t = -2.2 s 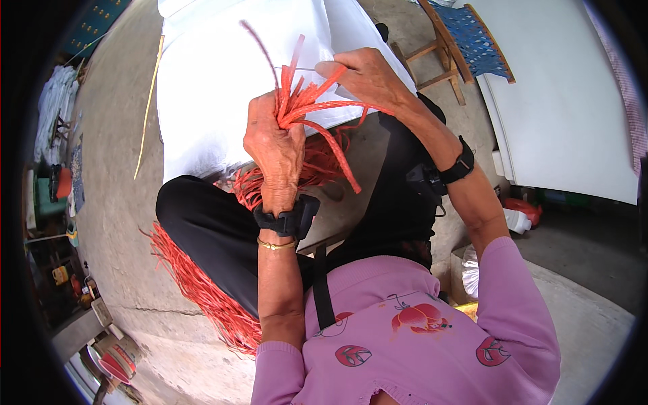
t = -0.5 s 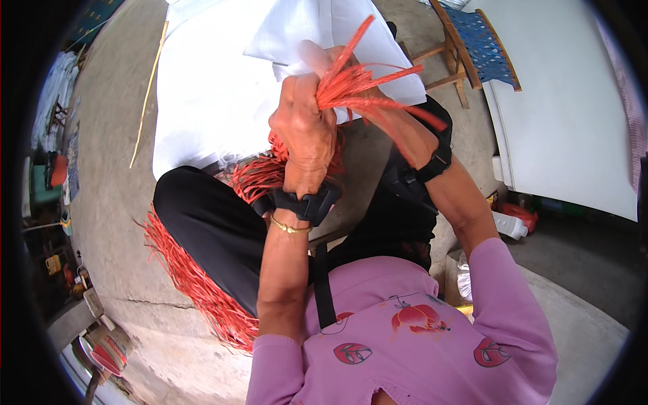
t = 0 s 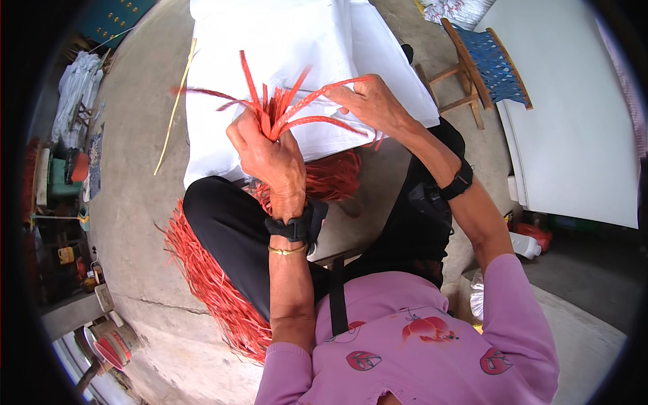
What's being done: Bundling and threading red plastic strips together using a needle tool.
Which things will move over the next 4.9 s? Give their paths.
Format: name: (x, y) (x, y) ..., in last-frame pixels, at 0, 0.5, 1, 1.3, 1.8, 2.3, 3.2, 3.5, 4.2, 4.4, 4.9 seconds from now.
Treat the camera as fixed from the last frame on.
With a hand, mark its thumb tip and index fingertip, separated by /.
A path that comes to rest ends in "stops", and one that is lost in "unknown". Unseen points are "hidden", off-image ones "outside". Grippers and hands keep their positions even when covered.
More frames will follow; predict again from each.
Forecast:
bundle of red plastic strips: (271, 132) (338, 122) (257, 139) (309, 126) (281, 122) (227, 158) (284, 121) (248, 148) (228, 148) (265, 129) (265, 138)
long metal needle: hidden (293, 93) (278, 94) (270, 94) (265, 105) (261, 114) (247, 117) (248, 103) (263, 118) (266, 117) (273, 117)
white woven sack: (294, 66) (291, 68) (289, 73) (280, 76) (277, 76) (276, 80) (271, 82) (280, 83) (270, 87) (267, 91) (281, 86)
single red plastic strip: (379, 144) (379, 144) (378, 144) (380, 135) (382, 120) (370, 124) (347, 132) (344, 130) (349, 131) (350, 136) (340, 128)
left hand: (283, 113)/(264, 106) (322, 118)/(324, 109) (263, 130)/(262, 120) (305, 122)/(302, 104) (282, 121)/(276, 120) (231, 150)/(224, 147) (272, 115)/(269, 113) (277, 130)/(252, 122) (242, 137)/(237, 128) (270, 123)/(266, 113) (285, 119)/(277, 117)
right hand: (327, 92)/(345, 105) (310, 97)/(332, 105) (320, 108)/(345, 110) (301, 88)/(304, 105) (286, 112)/(298, 109) (281, 110)/(297, 108) (276, 109)/(286, 104) (266, 97)/(296, 104) (279, 107)/(313, 99) (288, 112)/(309, 106) (272, 91)/(302, 85)

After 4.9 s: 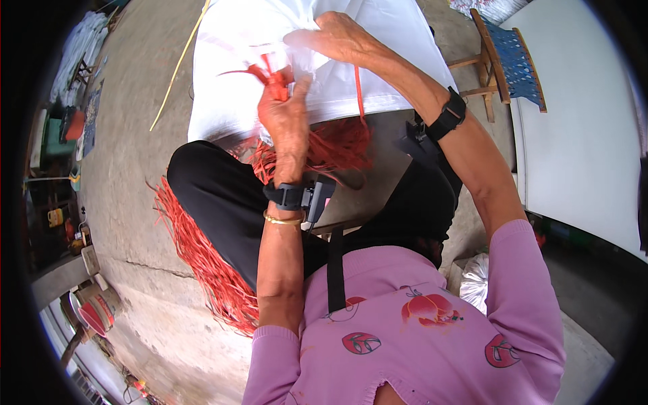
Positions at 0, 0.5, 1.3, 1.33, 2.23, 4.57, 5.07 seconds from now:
bundle of red plastic strips: (278, 93) (276, 96) (288, 104) (286, 103) (275, 74) (264, 105) (240, 91)
long metal needle: (290, 72) (298, 72) hidden hidden hidden (293, 39) outside
white woven sack: (304, 43) (294, 41) (308, 44) (315, 49) (309, 10) (285, 10) outside
single red plastic strip: (359, 93) (369, 88) (366, 86) (356, 89) (347, 42) (374, 146) outside
left hand: (303, 76)/(294, 74) (286, 74)/(285, 72) (312, 38)/(298, 26) (314, 38)/(302, 25) (271, 18)/(293, 24) (257, 61)/(262, 66) (258, 61)/(261, 59)
right hand: (294, 44)/(324, 45) (322, 36)/(346, 36) (320, 26)/(323, 15) (317, 31)/(318, 18) (298, 47)/(291, 55) (278, 65)/(294, 62) outside

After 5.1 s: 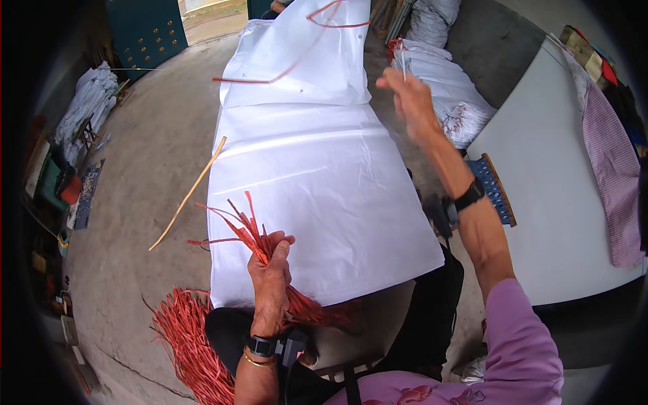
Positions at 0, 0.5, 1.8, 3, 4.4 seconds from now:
bundle of red plastic strips: (273, 265) (314, 281) (338, 288) (342, 281) (342, 288)
long metal needle: (403, 63) (454, 293) (376, 280) (381, 270) (368, 274)
single red plastic strip: hidden hidden (366, 288) (356, 307) (364, 296)
left hand: (290, 241)/(290, 235) (322, 238)/(330, 243) (354, 259)/(361, 258) (372, 276)/(367, 286) (356, 261)/(361, 266)
right hand: (397, 78)/(389, 85) (463, 309)/(460, 315) (380, 298)/(378, 303) (396, 277)/(396, 287) (387, 285)/(383, 283)

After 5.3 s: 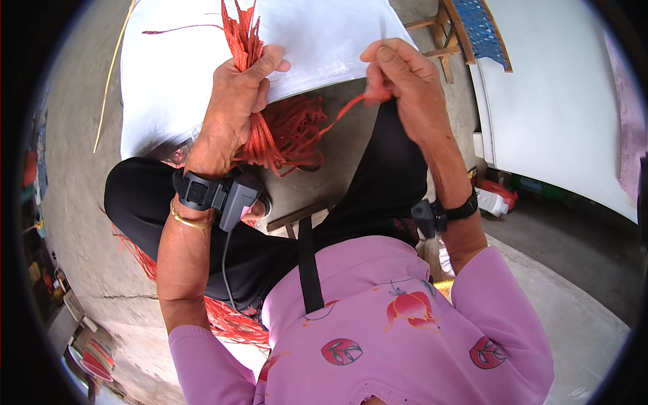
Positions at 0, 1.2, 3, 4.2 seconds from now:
bundle of red plastic strips: (253, 101) (287, 59) (264, 31) (272, 52)
long metal needle: (384, 32) hidden outside (281, 7)
white woven sack: (283, 35) (277, 27) outside outside
single red plastic strip: (352, 104) (353, 114) (354, 91) hidden
left hand: (285, 52)/(289, 59) (306, 53)/(298, 45) outside/(294, 16) (292, 22)/(295, 43)
right hand: (392, 49)/(375, 66) (372, 65)/(376, 66) (341, 19)/(349, 16) (316, 37)/(314, 22)

